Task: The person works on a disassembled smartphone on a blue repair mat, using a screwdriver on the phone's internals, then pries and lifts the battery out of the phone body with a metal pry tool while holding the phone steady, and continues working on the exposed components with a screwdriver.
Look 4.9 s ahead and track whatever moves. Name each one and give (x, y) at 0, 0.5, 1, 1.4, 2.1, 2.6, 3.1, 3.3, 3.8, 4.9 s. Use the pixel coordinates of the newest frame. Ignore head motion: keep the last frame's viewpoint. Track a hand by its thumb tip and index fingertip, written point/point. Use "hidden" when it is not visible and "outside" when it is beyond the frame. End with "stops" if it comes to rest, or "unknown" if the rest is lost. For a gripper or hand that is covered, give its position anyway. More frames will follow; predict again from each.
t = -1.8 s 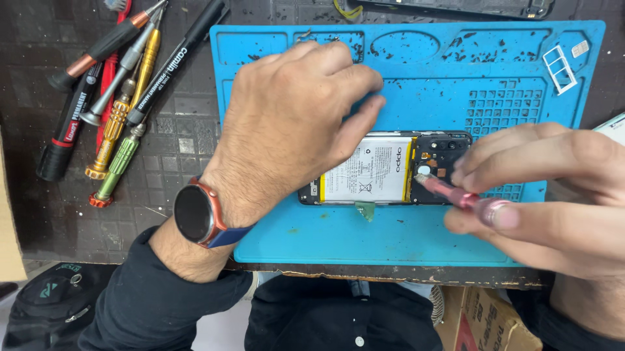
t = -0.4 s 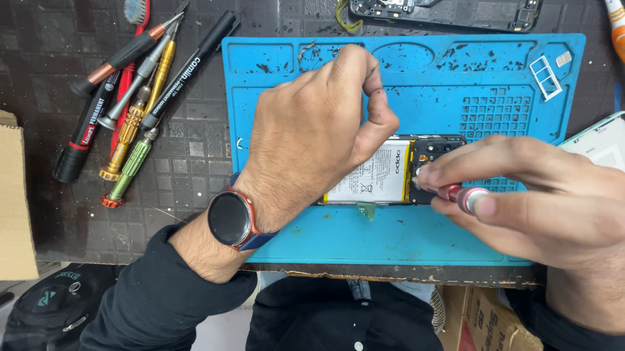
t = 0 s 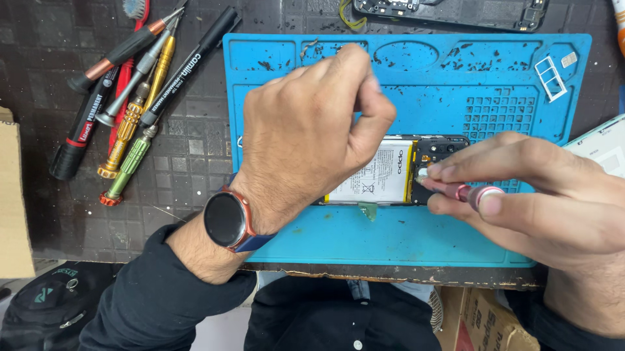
red precision screwdriver: (460, 191) (449, 194) (489, 177) (529, 130) (529, 122) (533, 118) (559, 125) (554, 126) (529, 128) (521, 133)
left hand: (371, 79)/(352, 92) (401, 87)/(379, 87) (394, 97)/(388, 91) (407, 109)/(399, 106) (408, 123)/(402, 116) (415, 129)/(414, 110) (428, 168)/(424, 120) (431, 184)/(427, 124) (428, 192)/(422, 132) (358, 100)/(350, 97)
right hand: (435, 202)/(476, 193) (433, 197)/(471, 190) (463, 180)/(525, 153) (502, 120)/(511, 117) (507, 117)/(526, 108) (517, 117)/(528, 108) (553, 133)/(567, 121) (520, 135)/(540, 122) (502, 139)/(562, 111) (510, 145)/(569, 122)

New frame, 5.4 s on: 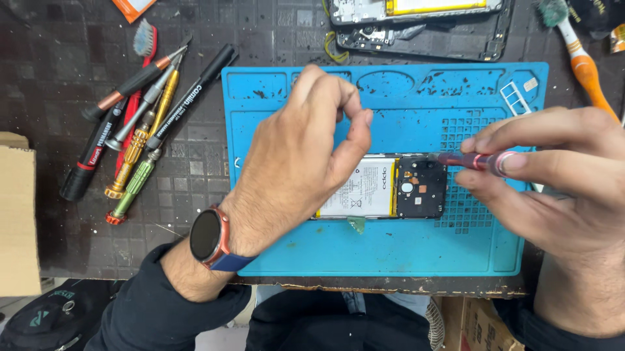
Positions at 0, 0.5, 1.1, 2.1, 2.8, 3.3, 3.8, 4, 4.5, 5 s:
red precision screwdriver: (474, 161) (472, 159) (479, 151) (470, 151) (475, 153) (501, 158) (483, 166) (482, 166) (481, 167) (513, 161)
left hand: (366, 120)/(347, 108) (400, 148)/(374, 145) (399, 154)/(396, 138) (396, 174)/(395, 163) (405, 182)/(387, 167) (397, 177)/(383, 166) (394, 178)/(385, 165) (394, 177)/(385, 165) (397, 181)/(390, 160) (382, 222)/(401, 144)
right hand: (463, 164)/(513, 156) (465, 163)/(511, 154) (465, 161)/(507, 145) (463, 161)/(511, 141) (461, 165)/(518, 141) (480, 157)/(504, 137) (464, 163)/(525, 144) (465, 164)/(536, 141) (469, 166)/(518, 143) (497, 163)/(509, 142)

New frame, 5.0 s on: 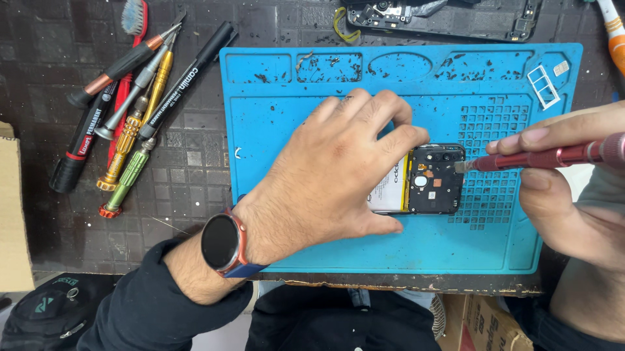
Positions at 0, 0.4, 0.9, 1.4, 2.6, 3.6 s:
red precision screwdriver: (545, 159) (547, 160) (522, 157) (492, 171) (469, 178) (464, 173)
right hand: (526, 160)/(541, 138) (525, 159)/(543, 141) (501, 164)/(564, 124) (479, 175)/(552, 151) (455, 190)/(518, 164) (448, 182)/(503, 164)

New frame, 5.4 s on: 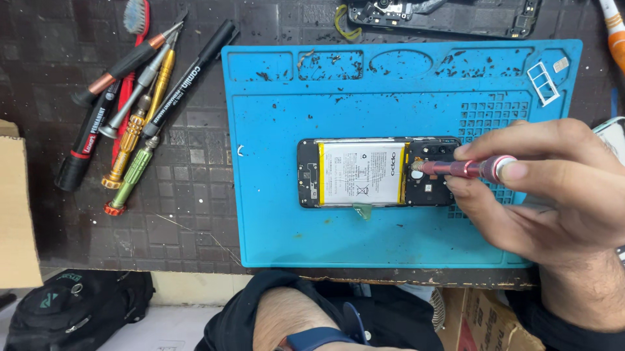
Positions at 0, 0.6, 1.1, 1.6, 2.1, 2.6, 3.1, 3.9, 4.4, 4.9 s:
red precision screwdriver: (465, 170) (453, 171) (460, 176) (465, 173) (468, 172) (470, 169) (488, 152) (527, 106) (601, 76) (548, 201)
right hand: (455, 172)/(512, 161) (443, 182)/(484, 161) (445, 185)/(480, 166) (447, 185)/(493, 162) (450, 183)/(499, 166) (452, 177)/(518, 160) (481, 158)/(546, 122) (520, 117)/(559, 88) outside/(599, 110) (524, 195)/(588, 194)

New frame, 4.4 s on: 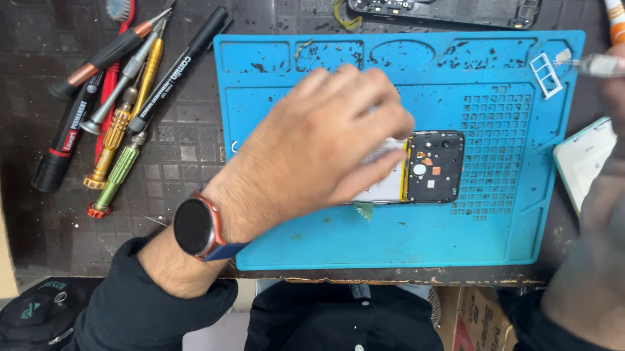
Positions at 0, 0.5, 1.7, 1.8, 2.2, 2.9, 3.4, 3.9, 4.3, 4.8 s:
red precision screwdriver: (603, 66) (550, 197) (546, 222) (546, 228) (548, 230) (547, 232) (546, 231) (538, 251) (523, 241) (518, 199)
left hand: (395, 159)/(394, 131) (401, 208)/(420, 172) (398, 216)/(416, 171) (397, 218)/(417, 172) (397, 218)/(417, 172) (413, 212)/(447, 195) (399, 218)/(440, 195) (402, 213)/(441, 188) (392, 210)/(418, 133) (383, 198)/(410, 121)
right hand: outside/(601, 102) (526, 191)/(592, 189) (502, 218)/(585, 221) (501, 221)/(587, 227) (503, 221)/(590, 230) (504, 221)/(591, 235) (503, 222)/(589, 238) (489, 222)/(559, 235) (507, 228)/(569, 217) (498, 210)/(578, 208)

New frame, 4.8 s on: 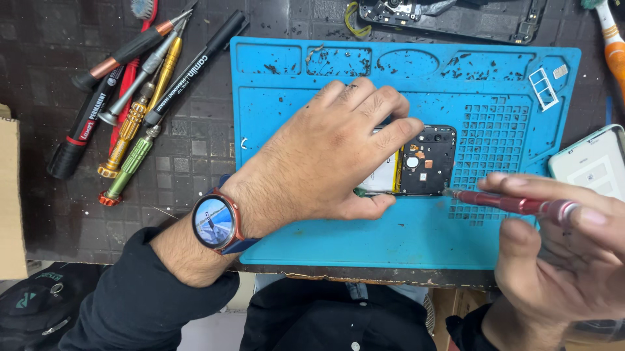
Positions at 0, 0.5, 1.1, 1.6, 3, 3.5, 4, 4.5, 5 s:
red precision screwdriver: (513, 204) (514, 211) (515, 211) (513, 220) (499, 225) (495, 221) (499, 223) (499, 227) (504, 221)
right hand: (494, 213)/(568, 213) (499, 213)/(574, 214) (508, 208)/(568, 206) (497, 219)/(557, 224) (485, 207)/(508, 225) (482, 215)/(558, 228) (484, 217)/(512, 224) (479, 220)/(528, 211) (486, 210)/(538, 216)

